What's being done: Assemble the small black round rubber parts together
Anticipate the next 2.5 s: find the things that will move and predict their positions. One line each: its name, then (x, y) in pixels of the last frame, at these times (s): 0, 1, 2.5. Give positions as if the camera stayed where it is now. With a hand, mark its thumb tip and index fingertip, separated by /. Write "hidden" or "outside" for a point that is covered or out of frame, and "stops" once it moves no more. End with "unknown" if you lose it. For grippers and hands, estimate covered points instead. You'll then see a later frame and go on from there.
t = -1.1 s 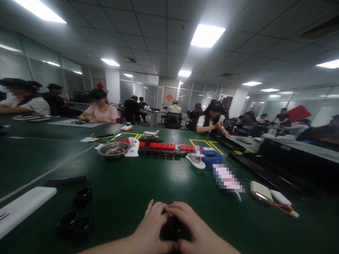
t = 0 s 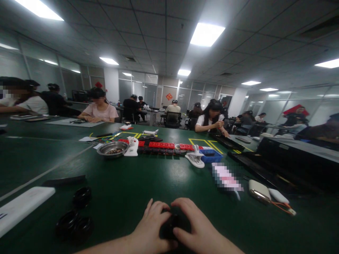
right hand: (180, 232)/(170, 209) (180, 229)/(175, 211) (176, 226)/(177, 210)

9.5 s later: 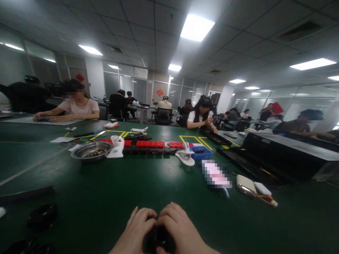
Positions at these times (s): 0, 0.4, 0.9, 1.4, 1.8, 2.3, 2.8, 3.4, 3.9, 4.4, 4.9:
black round rubber part assembly: (159, 239) (159, 243) (159, 239) (160, 237) (161, 236) (160, 240) (159, 243) (161, 235) (163, 234) (161, 235) (159, 236)
left hand: outside/(163, 228) outside/(164, 224) outside/(163, 227) outside/(162, 230) outside/(161, 232) outside/(163, 226) outside/(163, 224) outside/(161, 232) (158, 250)/(162, 231) (158, 248)/(162, 228) (162, 251)/(162, 232)
right hand: outside/(154, 229) outside/(150, 228) outside/(152, 219) outside/(158, 221) outside/(159, 220) outside/(153, 228) outside/(150, 225) outside/(158, 220) (156, 251)/(158, 225) (155, 253)/(154, 230) outside/(150, 225)

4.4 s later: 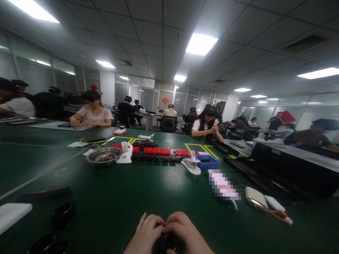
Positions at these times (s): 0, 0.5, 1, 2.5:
right hand: outside/(163, 237) outside/(159, 231) outside/(162, 226) outside/(168, 226)

